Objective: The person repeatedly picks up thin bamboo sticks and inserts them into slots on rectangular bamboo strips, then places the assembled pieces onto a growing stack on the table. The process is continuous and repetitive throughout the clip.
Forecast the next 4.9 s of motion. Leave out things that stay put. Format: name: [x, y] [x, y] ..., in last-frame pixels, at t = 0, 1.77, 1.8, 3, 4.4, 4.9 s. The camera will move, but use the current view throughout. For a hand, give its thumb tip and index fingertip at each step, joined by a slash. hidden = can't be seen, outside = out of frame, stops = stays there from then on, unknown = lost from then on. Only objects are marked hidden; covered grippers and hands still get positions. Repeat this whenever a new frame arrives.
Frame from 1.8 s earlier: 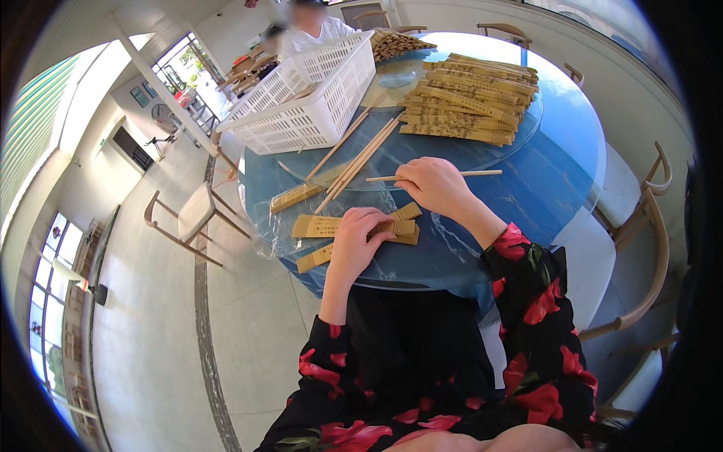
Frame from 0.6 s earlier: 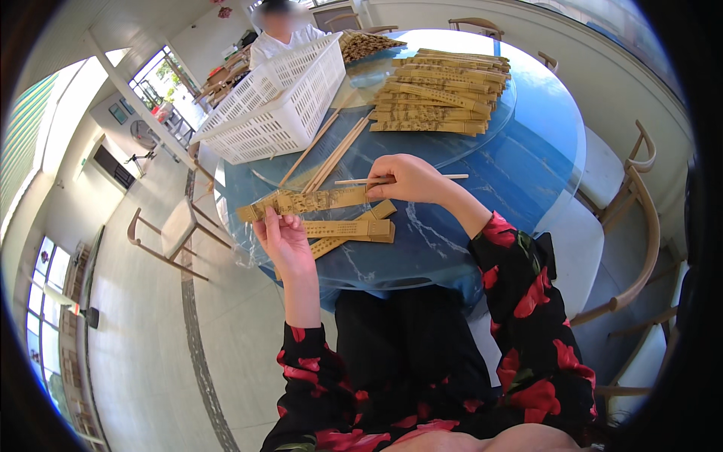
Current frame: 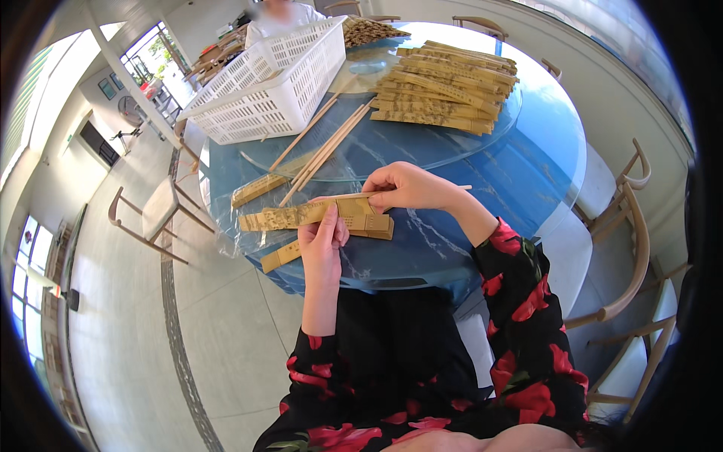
thin bamboo stick: [390, 193] [403, 193] [405, 193] [429, 182] [432, 191] [413, 200]
tan printed paper sleeve: [307, 214] [318, 202] [318, 203] [316, 220] [321, 227] [311, 233]
left hand: [329, 205]/[330, 200] [355, 212]/[354, 189] [354, 213]/[354, 190] [353, 214]/[352, 194] [345, 211]/[344, 209] [351, 214]/[352, 211]
right hand: [370, 202]/[364, 201] [376, 202]/[379, 201] [375, 202]/[379, 202] [392, 185]/[389, 197] [380, 207]/[372, 207] [362, 223]/[352, 208]

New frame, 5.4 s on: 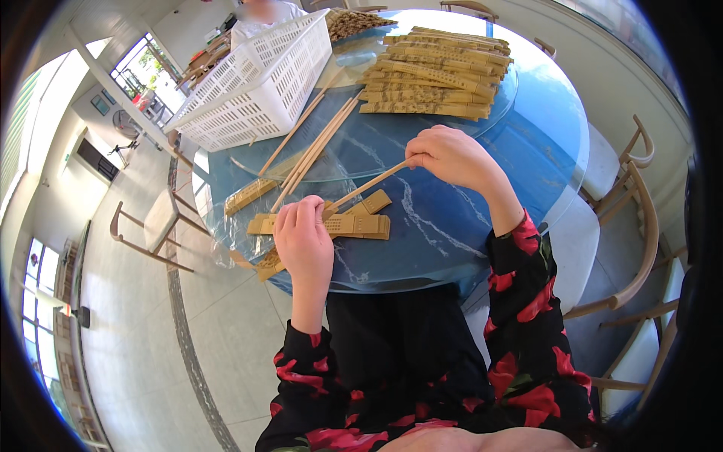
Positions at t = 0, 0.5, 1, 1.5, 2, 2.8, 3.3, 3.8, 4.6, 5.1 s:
thin bamboo stick: [367, 185] [339, 208] [331, 214] hidden hidden hidden hidden hidden hidden hidden
tan printed paper sleeve: [289, 243] [288, 246] [288, 227] [296, 233] [296, 233] [297, 232] [295, 235] [293, 239] [284, 222] [292, 221]
thin bamboo stick: hidden hidden hidden hidden hidden [282, 174] [401, 141] [375, 147] [395, 151] [400, 154]
left hand: [319, 204]/[318, 204] [325, 207]/[323, 205] [318, 210]/[319, 205] [339, 219]/[342, 211] [352, 205]/[354, 200] [257, 229]/[253, 233] [327, 240]/[317, 222] [314, 246]/[308, 231] [307, 212]/[303, 194] [316, 214]/[312, 196]
right hand: [410, 161]/[413, 164] [384, 176]/[380, 177] [383, 197]/[365, 195] [368, 217]/[360, 209] [359, 216]/[363, 207] [354, 210]/[353, 205] [403, 109]/[398, 140] [375, 151]/[375, 149] [397, 150]/[387, 152] [391, 161]/[385, 161]

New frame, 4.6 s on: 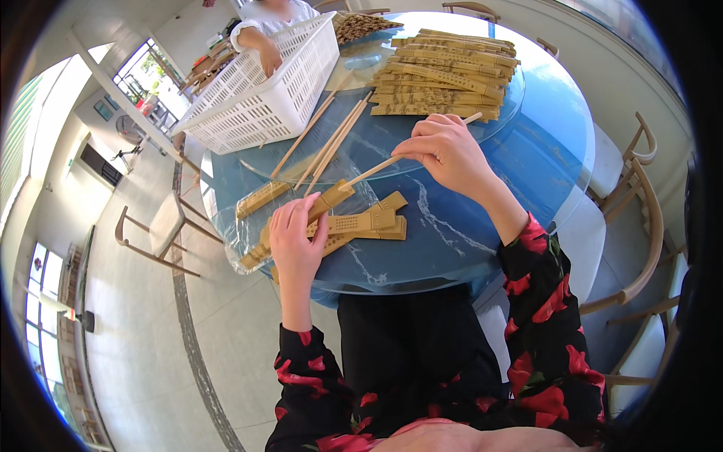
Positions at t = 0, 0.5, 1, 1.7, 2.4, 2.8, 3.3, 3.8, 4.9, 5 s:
tan printed paper sleeve: [296, 225] [304, 224] [306, 233] [307, 235] [316, 228] [322, 227] [319, 229] [322, 228] [436, 85] [434, 80]
thin bamboo stick: [407, 153] [411, 155] [385, 190] [354, 206] [340, 212] hidden hidden hidden hidden hidden
left hand: [319, 215]/[315, 196] [328, 217]/[324, 199] [334, 224]/[332, 207] [336, 221]/[342, 195] [336, 213]/[343, 192] [342, 217]/[346, 200] [350, 219]/[354, 207] [347, 218]/[350, 208] [361, 219]/[361, 204] [363, 218]/[364, 205]
right hand: [408, 152]/[399, 154] [402, 163]/[396, 162] [363, 207]/[358, 196] [372, 149]/[366, 165] [377, 171]/[356, 188] [376, 193]/[355, 201] [374, 206]/[361, 208] [368, 203]/[374, 227] [470, 94]/[462, 99] [478, 89]/[475, 84]

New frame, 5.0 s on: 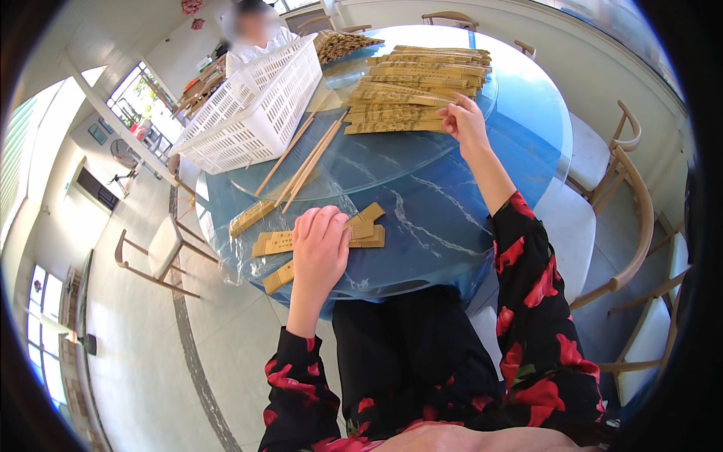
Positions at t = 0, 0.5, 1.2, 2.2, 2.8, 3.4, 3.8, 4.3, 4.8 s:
thin bamboo stick: hidden [313, 162] [336, 181] [389, 204] stops
left hand: [344, 231]/[344, 219] [293, 211]/[286, 206] [293, 233]/[296, 237] unknown
right hand: [449, 99]/[447, 94] [407, 130]/[401, 117] [355, 185]/[337, 164] [373, 239]/[373, 221] [374, 237]/[371, 223] [371, 228]/[371, 222] stops

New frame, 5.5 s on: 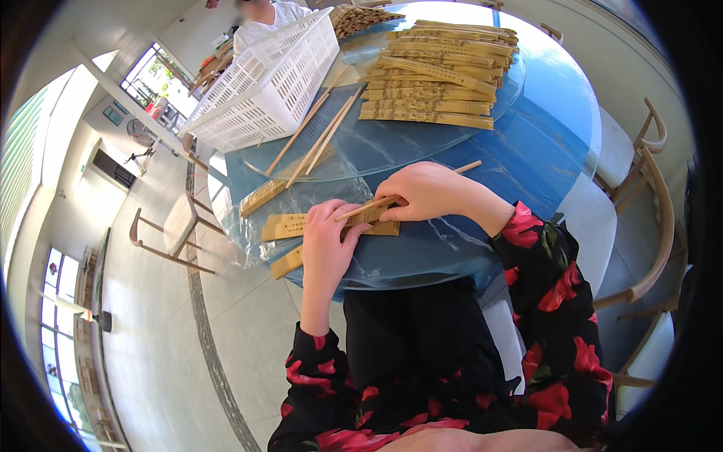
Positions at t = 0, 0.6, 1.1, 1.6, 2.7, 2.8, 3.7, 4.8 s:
thin bamboo stick: [409, 191] [405, 190] [411, 140] [413, 152] [401, 186] [401, 187] [417, 190] [446, 169]
tan printed paper sleeve: [330, 221] [328, 222] [346, 193] [276, 206] [333, 215] [333, 215] [340, 226] [330, 230]
left hand: [364, 225]/[356, 208] [353, 219]/[354, 208] [332, 213]/[329, 207] [286, 210]/[280, 204] [379, 217]/[369, 193] [379, 219]/[370, 195] [383, 223]/[376, 199] [370, 215]/[362, 196]
right hand: [386, 219]/[386, 205] [383, 204]/[386, 201] [391, 143]/[393, 140] [387, 157]/[393, 155] [392, 202]/[399, 207] [392, 203]/[399, 208] [392, 207]/[400, 205] [424, 176]/[416, 186]

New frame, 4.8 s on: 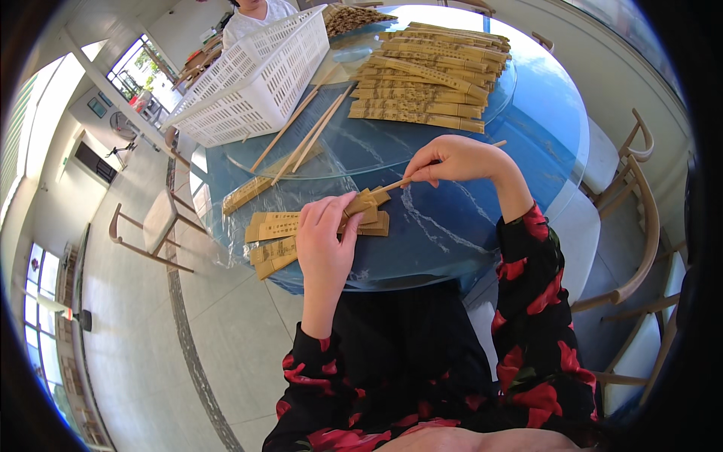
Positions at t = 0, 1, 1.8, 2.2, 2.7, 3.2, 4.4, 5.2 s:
thin bamboo stick: [435, 171] [407, 186] [370, 192] [370, 186] [355, 189] [355, 223] [308, 223] hidden
tan printed paper sleeve: [316, 229] [312, 230] [283, 242] [281, 225] [262, 212] [280, 219] [243, 211] [244, 217]
left hand: [358, 215]/[351, 196] [357, 219]/[352, 199] [325, 219]/[320, 206] [322, 211]/[317, 209] [311, 207]/[306, 211] [243, 222]/[261, 197] [257, 216]/[271, 190] [255, 221]/[267, 212]
right hand: [413, 177]/[405, 187] [375, 203]/[372, 197] [407, 171]/[415, 180] [411, 169]/[415, 180] [396, 181]/[397, 186] [406, 227]/[405, 233] [344, 217]/[349, 210] [304, 179]/[293, 179]

